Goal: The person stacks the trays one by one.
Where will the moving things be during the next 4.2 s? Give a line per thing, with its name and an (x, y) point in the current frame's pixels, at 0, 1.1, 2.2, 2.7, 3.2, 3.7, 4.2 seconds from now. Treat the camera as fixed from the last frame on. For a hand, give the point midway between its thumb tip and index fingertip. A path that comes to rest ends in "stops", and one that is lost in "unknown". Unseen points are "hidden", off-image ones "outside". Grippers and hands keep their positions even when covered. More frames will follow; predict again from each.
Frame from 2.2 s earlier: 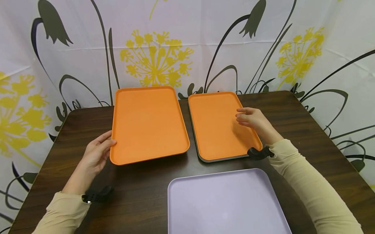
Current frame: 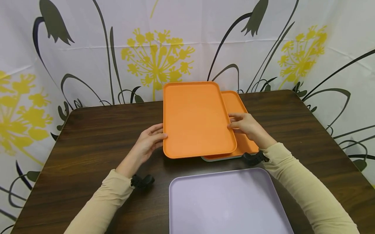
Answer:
orange tray: (196, 117) (219, 119) (224, 123) stops
left hand: (160, 129) (183, 132) (190, 132) (191, 133) (188, 138) (180, 148) (171, 164)
right hand: (220, 120) (238, 121) (243, 123) stops

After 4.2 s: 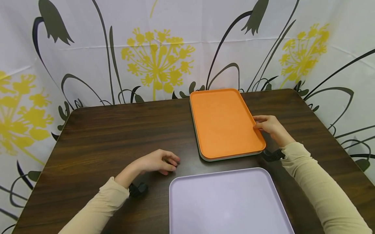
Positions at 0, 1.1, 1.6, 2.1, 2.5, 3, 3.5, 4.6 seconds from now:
lavender tray: (229, 210) (227, 208) (222, 204) (218, 198) (214, 195) (208, 184) (197, 146) (197, 122)
left hand: (171, 164) (171, 176) (172, 166) (170, 159) (165, 157) (156, 149) (138, 135) (147, 131)
right hand: (244, 122) (244, 122) (244, 122) (245, 124) (245, 124) (246, 121) (246, 116) (226, 122)

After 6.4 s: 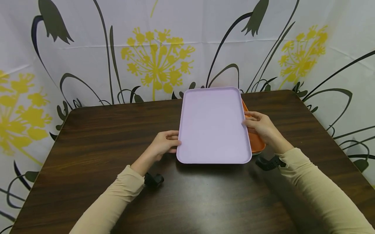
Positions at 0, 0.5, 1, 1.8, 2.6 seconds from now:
lavender tray: (213, 124) (219, 117) (224, 116) (225, 119) hidden
left hand: (174, 136) (182, 133) (189, 131) (191, 132) unknown
right hand: (235, 117) (239, 119) (245, 120) (245, 122) unknown

